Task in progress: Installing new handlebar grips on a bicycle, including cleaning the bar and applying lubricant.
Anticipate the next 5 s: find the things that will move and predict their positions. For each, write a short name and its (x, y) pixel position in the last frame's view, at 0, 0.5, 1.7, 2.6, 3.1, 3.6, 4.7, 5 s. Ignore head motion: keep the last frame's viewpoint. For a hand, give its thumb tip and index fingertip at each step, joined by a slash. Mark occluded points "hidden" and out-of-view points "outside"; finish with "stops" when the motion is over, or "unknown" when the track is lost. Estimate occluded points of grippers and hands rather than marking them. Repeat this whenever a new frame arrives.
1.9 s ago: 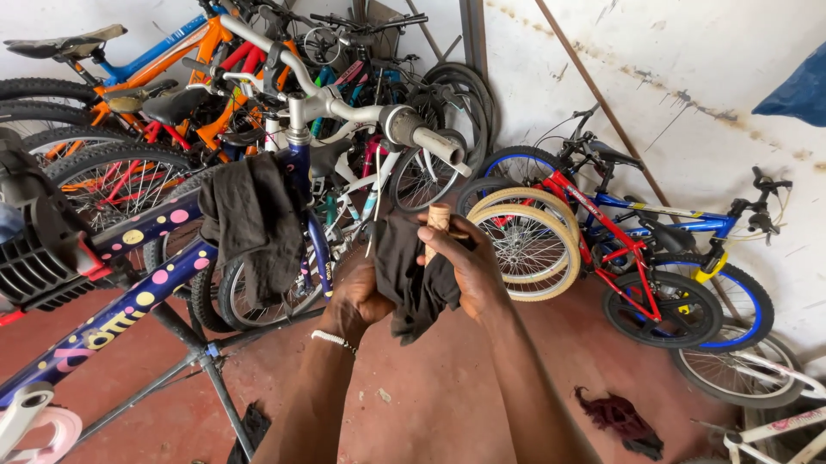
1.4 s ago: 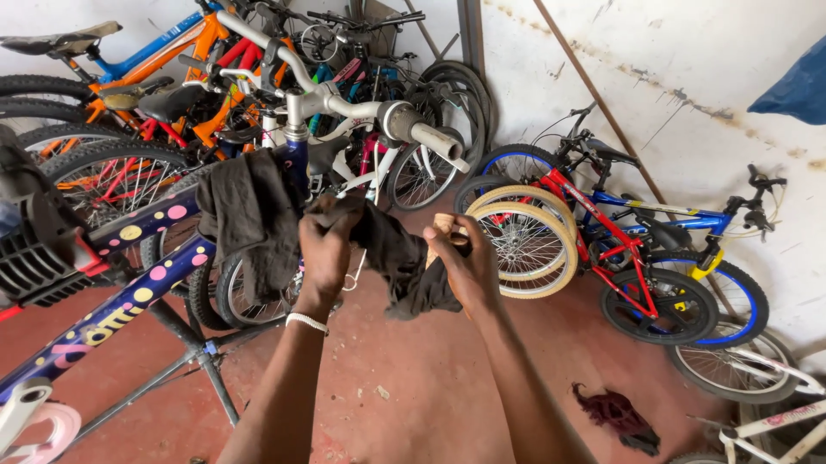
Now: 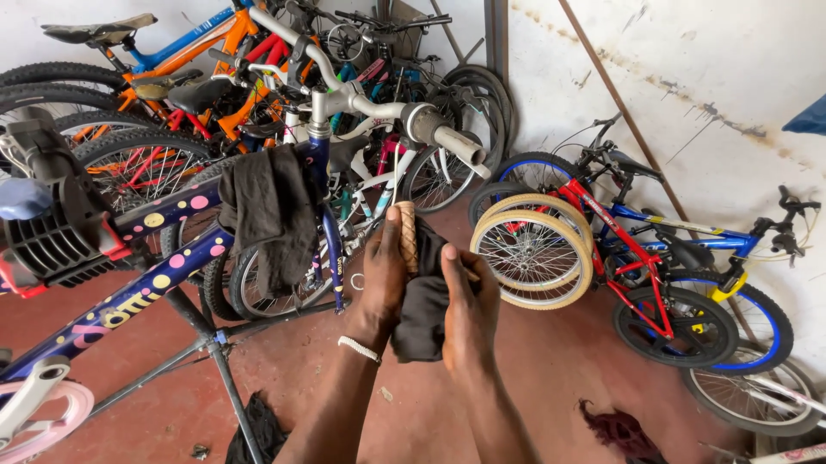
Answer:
black cleaning rag: (422, 299) (409, 303) (411, 298) (423, 288) (428, 262) (436, 251) (279, 193) (260, 189)
tan handlebar grip: (407, 237) (396, 235) (404, 238) (409, 245) (399, 233) (369, 226) (87, 184) (55, 178)
tan handlebar grip: (470, 273) (427, 262) (440, 257) (437, 271) (477, 242) hidden hidden hidden
silver bicycle handlebar: (345, 99) (345, 99) (345, 99) (345, 99) (345, 99) (345, 99) (259, 143) (218, 138)
left hand: (394, 205)/(410, 234) (393, 220)/(417, 240) (382, 218)/(408, 211) (398, 205)/(438, 221) (376, 193)/(408, 213) (348, 205)/(381, 216) (69, 166)/(65, 180) outside
right hand: (442, 243)/(437, 254) (402, 249)/(408, 247) (412, 238)/(415, 243) (403, 256)/(406, 255) (449, 212)/(463, 212) (484, 178)/(496, 181) (262, 170)/(248, 141) (250, 171)/(233, 142)

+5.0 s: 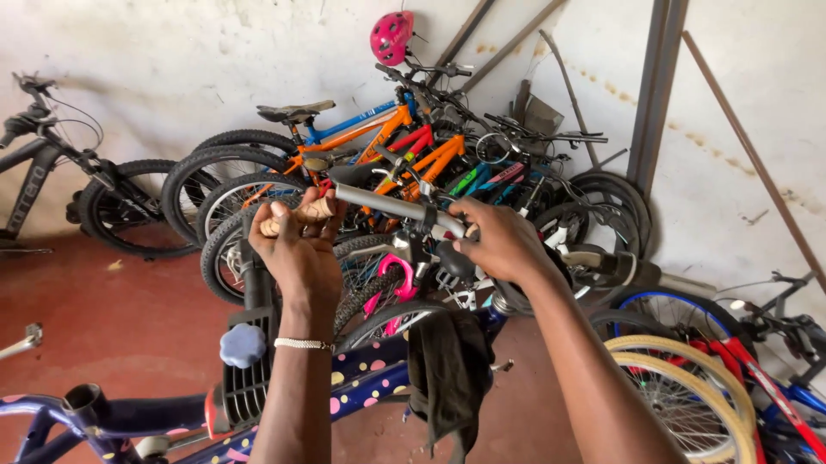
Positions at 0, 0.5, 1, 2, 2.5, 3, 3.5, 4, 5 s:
black cleaning rag: (458, 264) (454, 268) (453, 268) (451, 267) (541, 279) (538, 269) (530, 282) (528, 270) (526, 268)
tan handlebar grip: (298, 218) (311, 186) (347, 203) (350, 206) (357, 213) (365, 197) (361, 204) (361, 203) hidden
silver bicycle handlebar: (506, 251) (502, 260) (504, 262) (503, 265) (502, 268) (506, 256) (498, 264) stops
left hand: (268, 209)/(262, 208) (293, 167)/(283, 146) (337, 185)/(327, 165) (314, 107)/(399, 183) (326, 115)/(405, 187) (307, 168)/(338, 181) (310, 177)/(340, 189) (347, 169)/(311, 173) (393, 216)/(391, 213)
right hand: (456, 246)/(445, 215) (447, 244)/(446, 219) (446, 242)/(442, 225) (438, 241)/(441, 223) (434, 242)/(439, 223) (434, 236)/(443, 223) (429, 242)/(434, 235) (405, 248)/(421, 223) (414, 230)/(427, 211)

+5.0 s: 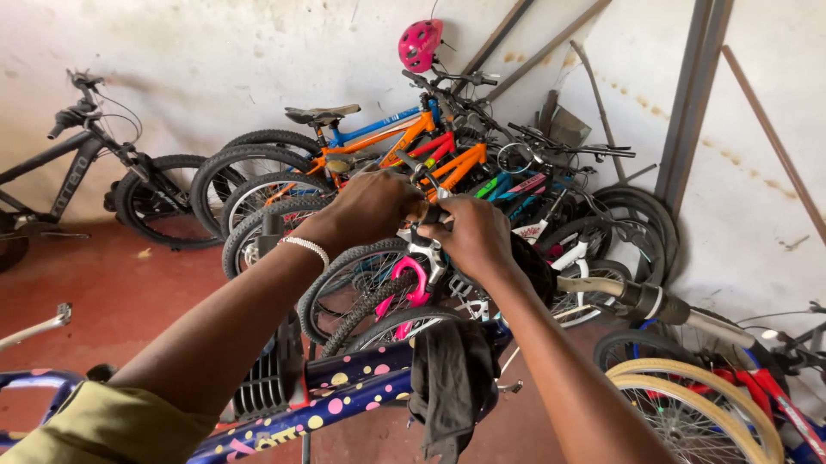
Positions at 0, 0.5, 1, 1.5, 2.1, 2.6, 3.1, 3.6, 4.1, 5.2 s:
black cleaning rag: (532, 271) (503, 267) (676, 352) (638, 386) (594, 451) (602, 417) (596, 392) (597, 438) outside outside
tan handlebar grip: hidden hidden (682, 315) (644, 357) (610, 396) (606, 359) (607, 373) (607, 388) (620, 428) outside
silver bicycle handlebar: (506, 260) (535, 273) (585, 263) stops
left hand: (405, 219)/(403, 216) (441, 226)/(447, 202) (709, 372)/(680, 291) (619, 346)/(616, 355) (623, 429)/(623, 391) (589, 394)/(626, 358) (595, 390)/(608, 392) (600, 405)/(616, 399) (624, 454)/(643, 438) (655, 458)/outside
right hand: (425, 233)/(437, 215) (471, 211)/(487, 192) (785, 321)/(695, 282) (631, 377)/(647, 351) (646, 409)/(635, 386) (620, 395)/(636, 355) (585, 373)/(605, 345) (626, 367)/(615, 360) (686, 406)/(643, 402) (745, 450)/(684, 434)

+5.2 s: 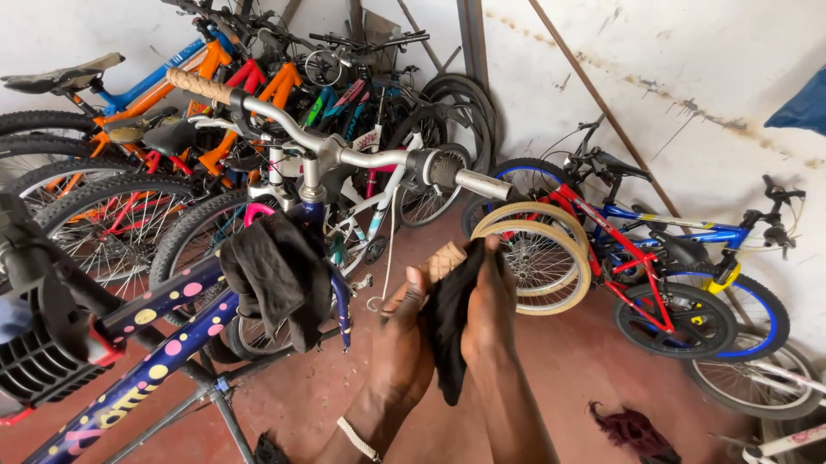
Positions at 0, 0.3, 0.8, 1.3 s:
black cleaning rag: (450, 316) (457, 308) (454, 332) (446, 355)
tan handlebar grip: (436, 268) (442, 259) (416, 264) (438, 310)
left hand: (415, 269)/(461, 261) (443, 281)/(469, 267) (406, 267)/(432, 258) (441, 315)/(449, 339)
right hand: (495, 243)/(466, 253) (491, 245)/(463, 266) (512, 255)/(469, 267) (482, 270)/(457, 286)

